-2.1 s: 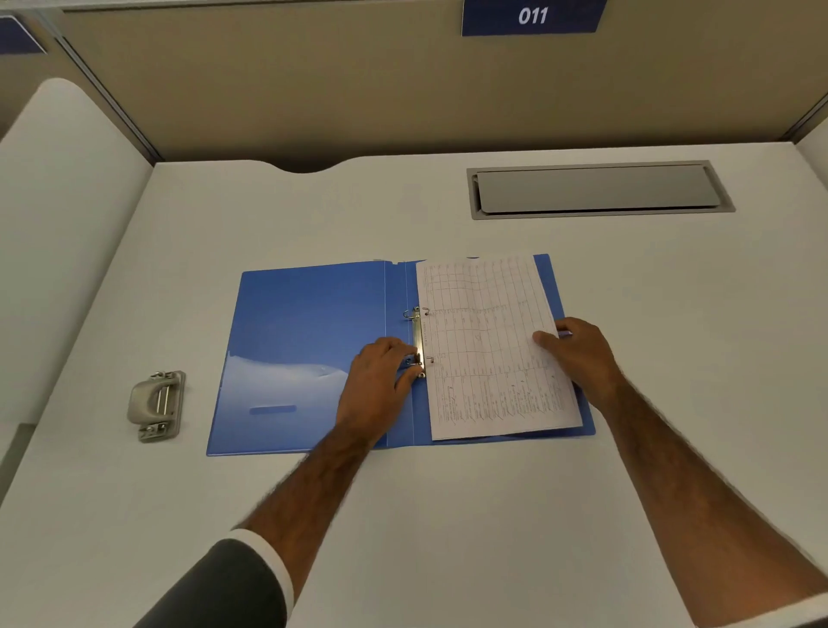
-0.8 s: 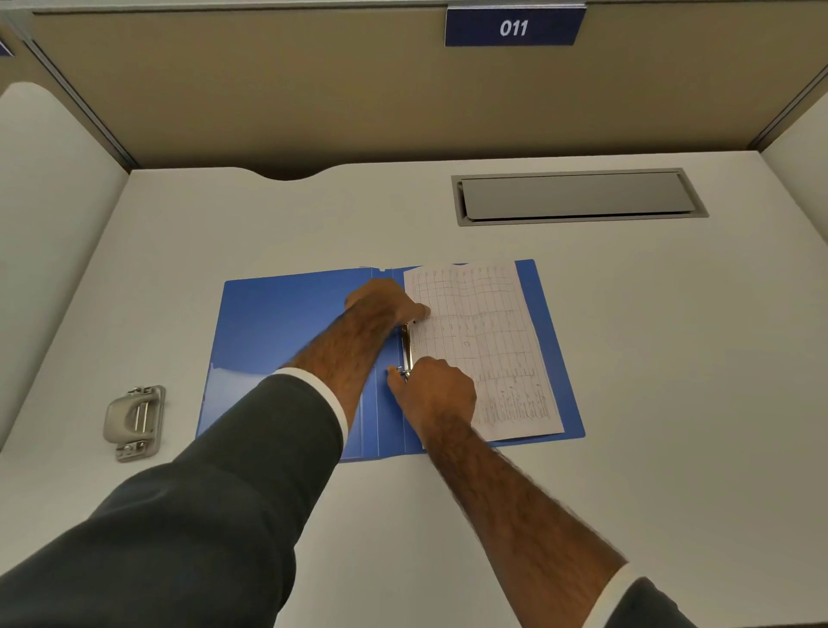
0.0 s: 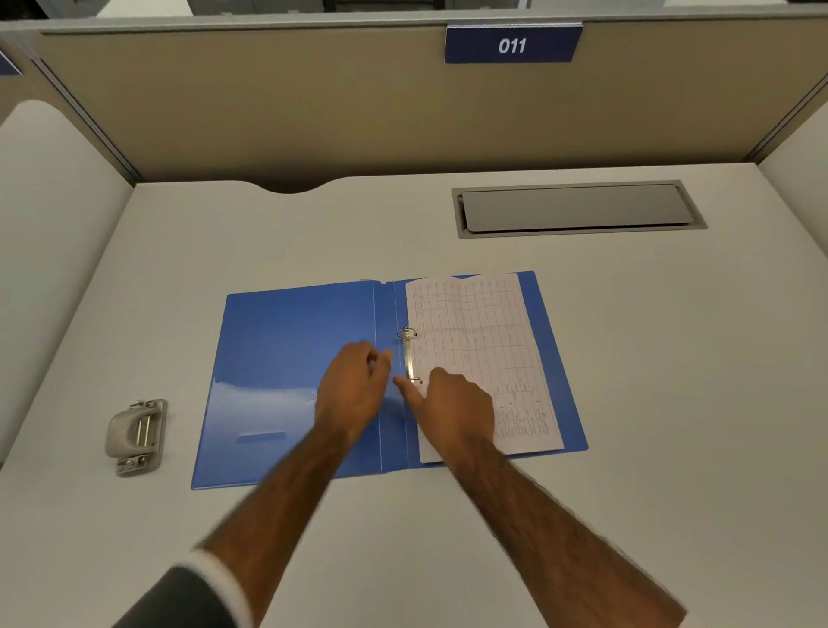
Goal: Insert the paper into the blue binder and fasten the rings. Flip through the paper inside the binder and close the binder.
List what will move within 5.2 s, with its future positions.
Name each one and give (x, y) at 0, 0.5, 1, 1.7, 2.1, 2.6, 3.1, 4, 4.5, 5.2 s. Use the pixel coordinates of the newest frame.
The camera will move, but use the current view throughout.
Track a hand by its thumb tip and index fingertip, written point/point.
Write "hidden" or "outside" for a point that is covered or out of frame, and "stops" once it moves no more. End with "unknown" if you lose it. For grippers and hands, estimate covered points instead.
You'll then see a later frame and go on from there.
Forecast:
printed paper sheet: (479, 364) (479, 364) (479, 364) (459, 365) (459, 363) (378, 364) (336, 376) (337, 377) (337, 377) hidden
printed paper sheet: hidden hidden hidden hidden hidden (467, 367) (468, 363) (449, 370) (450, 370) (360, 368)
left hand: (385, 358)/(379, 379) (429, 423)/(423, 380) (454, 434)/(446, 387) (488, 329)/(480, 350) (474, 319)/(458, 341) (345, 351)/(342, 362) (275, 368)/(265, 381) (469, 340)/(463, 355) (466, 339)/(457, 353) (298, 361)/(290, 379)
right hand: (409, 374)/(437, 390) (446, 401)/(473, 351) (488, 446)/(542, 423) (477, 386)/(489, 348) (481, 373)/(503, 342) (487, 349)/(506, 337) (525, 359)/(524, 376) (473, 359)/(477, 338) (465, 366)/(483, 339) (514, 363)/(518, 385)

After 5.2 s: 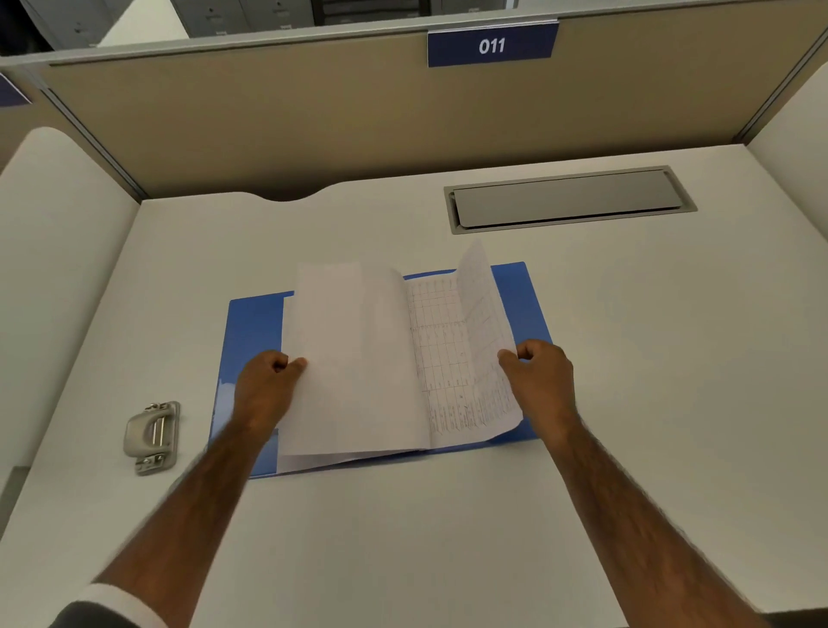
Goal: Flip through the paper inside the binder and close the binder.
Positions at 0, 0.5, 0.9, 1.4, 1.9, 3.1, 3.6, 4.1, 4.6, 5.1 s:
printed paper sheet: hidden hidden hidden hidden hidden hidden hidden (449, 351) (462, 356) (473, 357)
printed paper sheet: (357, 363) (336, 374) (336, 374) hidden hidden hidden hidden hidden hidden hidden
printed paper sheet: (464, 354) (459, 357) (435, 363) (364, 353) (342, 373) (339, 371) (380, 341) hidden hidden hidden
left hand: (299, 360)/(293, 377) (285, 380)/(265, 361) (462, 312)/(445, 346) (312, 337)/(310, 353) (259, 385)/(258, 400) (293, 449)/(337, 473) (377, 388)/(392, 386) (386, 351)/(381, 325) (427, 360)/(414, 324) (435, 366)/(426, 327)
right hand: (506, 351)/(511, 372) (500, 344)/(502, 363) (447, 356)/(448, 349) (451, 380)/(464, 369) (451, 393)/(466, 375) (346, 463)/(345, 413) (387, 405)/(401, 385) (474, 391)/(473, 388) (495, 398)/(498, 398) (469, 382)/(474, 347)

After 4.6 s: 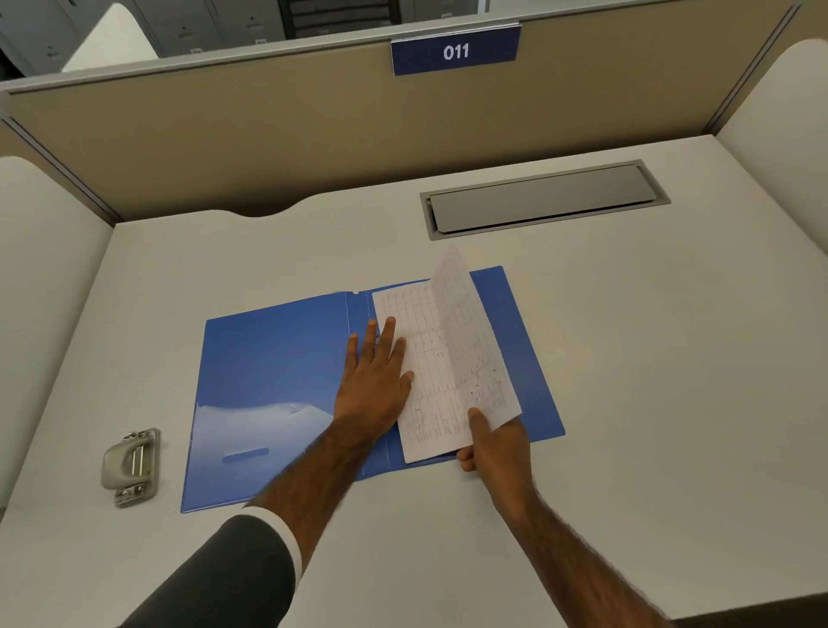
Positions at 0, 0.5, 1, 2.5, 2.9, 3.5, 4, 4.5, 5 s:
blue ring binder: (366, 385) (366, 385) (366, 385) (430, 358) (472, 355) (466, 365) (460, 369) (378, 301) (339, 257)
left hand: (412, 368)/(398, 332) (420, 373)/(410, 334) (395, 408)/(369, 372) (381, 351)/(391, 349) (434, 386)/(407, 342) (440, 391)/(401, 347) (428, 376)/(410, 387) (321, 311)/(312, 306) (287, 256)/(269, 252)
right hand: (480, 404)/(485, 403) (454, 388)/(457, 353) (421, 397)/(440, 352) (433, 403)/(448, 355) (505, 374)/(515, 389) (523, 413)/(531, 385) (523, 408)/(532, 379) (467, 324)/(455, 311) (411, 270)/(404, 268)

